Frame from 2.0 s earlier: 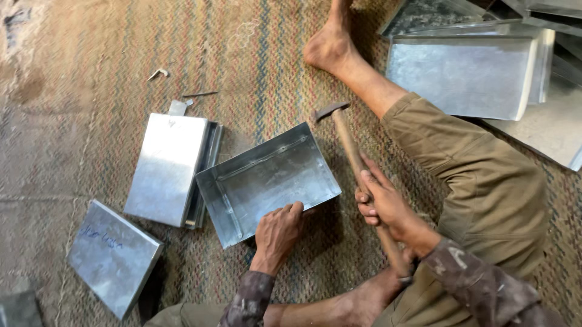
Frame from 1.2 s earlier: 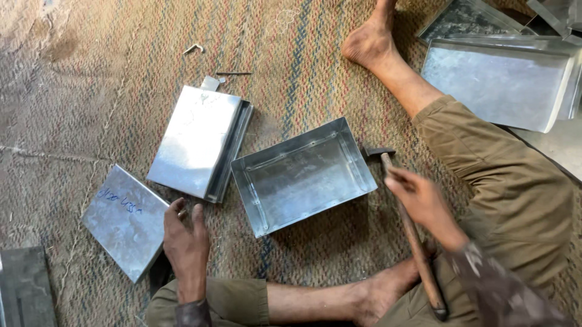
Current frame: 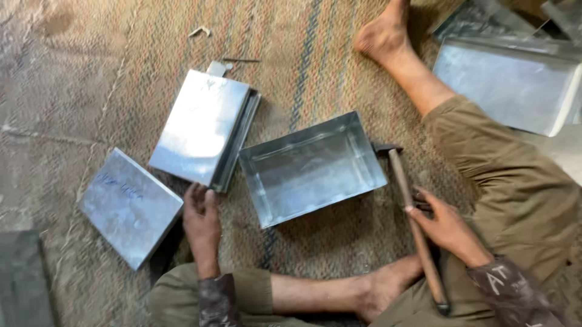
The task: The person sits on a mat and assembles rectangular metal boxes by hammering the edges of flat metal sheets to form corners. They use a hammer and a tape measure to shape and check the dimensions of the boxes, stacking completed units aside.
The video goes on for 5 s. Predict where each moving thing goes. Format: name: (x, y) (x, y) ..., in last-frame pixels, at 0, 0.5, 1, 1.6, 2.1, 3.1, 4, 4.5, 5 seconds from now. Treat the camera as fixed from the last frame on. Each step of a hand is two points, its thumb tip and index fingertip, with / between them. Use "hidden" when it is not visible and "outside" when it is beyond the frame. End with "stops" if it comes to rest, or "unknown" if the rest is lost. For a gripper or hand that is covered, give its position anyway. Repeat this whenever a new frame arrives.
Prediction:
wooden-handled hammer: (416, 225) (438, 215) (475, 162) (461, 177) (495, 205) (480, 238) (421, 241) stops
open rectangular metal box: (313, 169) (313, 169) (313, 168) (314, 167) (311, 166) (326, 163) (326, 163) hidden hidden
metal lid with blue writing: (130, 207) (130, 207) (130, 207) (130, 207) (130, 207) (130, 207) (197, 218) (328, 157) (329, 157)
left hand: (212, 193)/(199, 185) (238, 195)/(208, 182) (251, 179)/(231, 148) (255, 175)/(241, 141) (254, 177)/(239, 145) (184, 186)/(181, 175) (97, 258)/(97, 242) (255, 189)/(232, 159) (259, 167)/(250, 151)
right hand: (412, 211)/(421, 190) (423, 208)/(435, 186) (483, 181)/(454, 136) (465, 203)/(437, 155) (492, 224)/(476, 178) (468, 230)/(466, 228) (432, 165)/(384, 168) (386, 151)/(379, 128) (376, 140)/(372, 127)

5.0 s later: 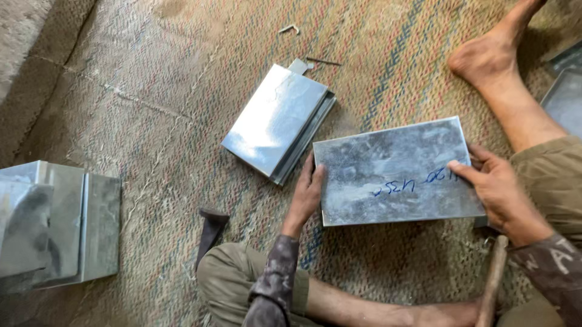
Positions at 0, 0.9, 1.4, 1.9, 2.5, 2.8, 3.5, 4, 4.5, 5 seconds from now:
wooden-handled hammer: (491, 291) (491, 291) (491, 291) (491, 291) (491, 291) (491, 291) (491, 291) (463, 302) (499, 200) (489, 209)
metal lid with blue writing: (396, 173) (372, 179) (371, 179) (385, 174) (374, 178) (385, 175) (386, 175) (378, 179) stops
left hand: (320, 167)/(313, 150) (303, 152)/(310, 151) (317, 137)/(311, 125) (400, 123)/(383, 135) (395, 121)/(372, 139) (406, 123)/(386, 141) (406, 128)/(386, 139) (393, 125)/(372, 146) (402, 122)/(384, 139) (405, 123)/(389, 139)
right hand: (451, 165)/(448, 151) (435, 179)/(436, 153) (420, 175)/(429, 165) (419, 176)/(421, 166) (405, 170)/(413, 160) (417, 166)/(422, 159) (424, 159)/(422, 161) (444, 302)/(472, 256) (479, 195)/(491, 163) (469, 207)/(478, 177)

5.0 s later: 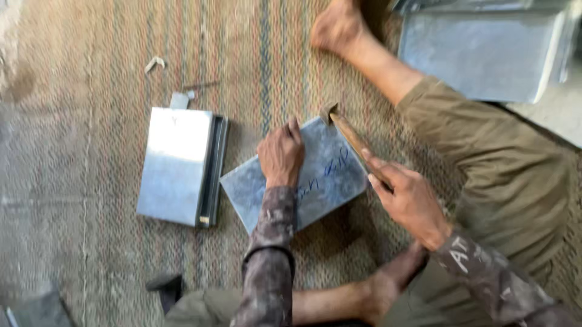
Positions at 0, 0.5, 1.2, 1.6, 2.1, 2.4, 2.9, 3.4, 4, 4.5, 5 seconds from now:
wooden-handled hammer: (382, 180) (385, 163) (397, 175) (388, 206) (390, 213) (395, 215) (404, 228) (414, 249) (425, 210) (443, 282) outside
metal lid with blue writing: (294, 180) (297, 179) (295, 181) (284, 185) (282, 189) (294, 220) (310, 241) (314, 236) (310, 238) (305, 240) (302, 238)
left hand: (296, 119)/(293, 136) (294, 118)/(292, 130) (297, 121)/(289, 136) (291, 128)/(278, 139) (287, 139)/(270, 146) (289, 162)/(281, 166) (293, 178)/(290, 191) (299, 170)/(297, 186) (293, 172)/(288, 187) (287, 171)/(278, 184) (283, 170)/(274, 182)
right hand: (372, 180)/(367, 152) (372, 165)/(367, 135) (379, 168)/(377, 137) (392, 201)/(376, 203) (391, 220)/(380, 211) (395, 224)/(382, 215) (406, 249)/(406, 234) (424, 277)/(425, 244) (440, 233)/(432, 214) (473, 317)/(466, 294) outside

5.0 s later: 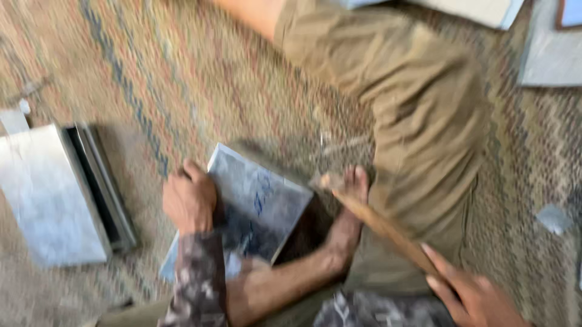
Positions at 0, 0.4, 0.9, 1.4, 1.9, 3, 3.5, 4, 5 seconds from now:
wooden-handled hammer: (409, 250) (409, 246) (405, 228) (331, 175) (332, 167) (332, 167) (332, 167) (332, 167) (334, 209)
open rectangular metal box: (246, 213) (247, 214) (242, 210) (237, 207) (231, 203) hidden hidden hidden hidden
metal lid with blue writing: (238, 221) (240, 223) (241, 224) (244, 222) (227, 215) (191, 236) (252, 229) (264, 237) (264, 248)
left hand: (187, 159)/(188, 172) (189, 162)/(191, 173) (191, 162)/(192, 176) (193, 161)/(196, 173) (196, 156)/(189, 167) (112, 309)/(107, 288) (215, 282)/(197, 266) (215, 280)/(213, 264) (257, 254)/(219, 230)
right hand: (434, 283)/(429, 245) (439, 280)/(433, 263) (439, 266)/(438, 246) (344, 193)/(334, 171) (280, 233)/(289, 202) (148, 264)/(159, 231) (214, 279)/(210, 254) (198, 261)/(179, 252) (368, 242)/(354, 211)

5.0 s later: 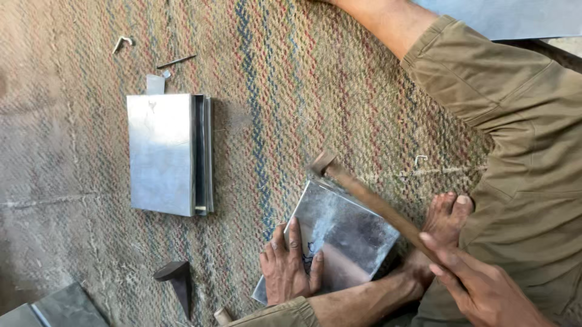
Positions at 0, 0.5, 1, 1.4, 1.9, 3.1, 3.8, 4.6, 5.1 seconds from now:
wooden-handled hammer: (409, 232) (467, 286) (445, 301) (447, 285) (435, 255) (445, 298) (419, 286) (396, 237) (376, 194)
open rectangular metal box: hidden (324, 246) (305, 238) (307, 242) (312, 252) (303, 245) (287, 237) hidden hidden
metal lid with blue writing: (327, 250) (321, 254) (303, 251) (305, 253) (311, 262) (303, 254) (285, 244) (294, 204) (298, 217)
left hand: (319, 254)/(289, 220) (311, 257)/(280, 223) (310, 272)/(263, 221) (310, 274)/(264, 227) (313, 272)/(266, 228) (306, 267)/(263, 222) (284, 242)/(236, 218) (298, 188)/(261, 165) (296, 195)/(256, 172)
right hand: (440, 276)/(431, 239) outside/(483, 296) outside outside/(472, 309) (447, 282)/(426, 249) outside/(462, 307) (436, 319)/(421, 291) unknown

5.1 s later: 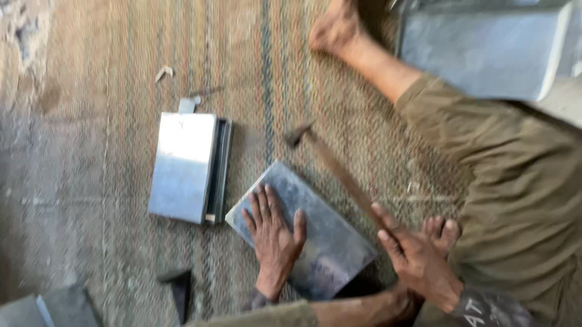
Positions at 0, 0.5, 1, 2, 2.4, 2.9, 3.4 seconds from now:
wooden-handled hammer: (371, 213) (398, 227) (430, 303) (440, 289) (426, 286) stops
metal lid with blue writing: (300, 232) (301, 234) (298, 230) (298, 231) (298, 231) (300, 217) (327, 175)
left hand: (300, 213)/(265, 189) (296, 210)/(261, 186) (292, 209)/(258, 184) (219, 222)/(210, 201) outside (266, 215)/(241, 223) (298, 202)/(278, 166)
right hand: (380, 239)/(375, 205) (411, 271)/(405, 236) outside/(455, 306) (438, 305)/(422, 269) (382, 234)/(372, 203) (318, 203)/(319, 194) (358, 162)/(353, 171)

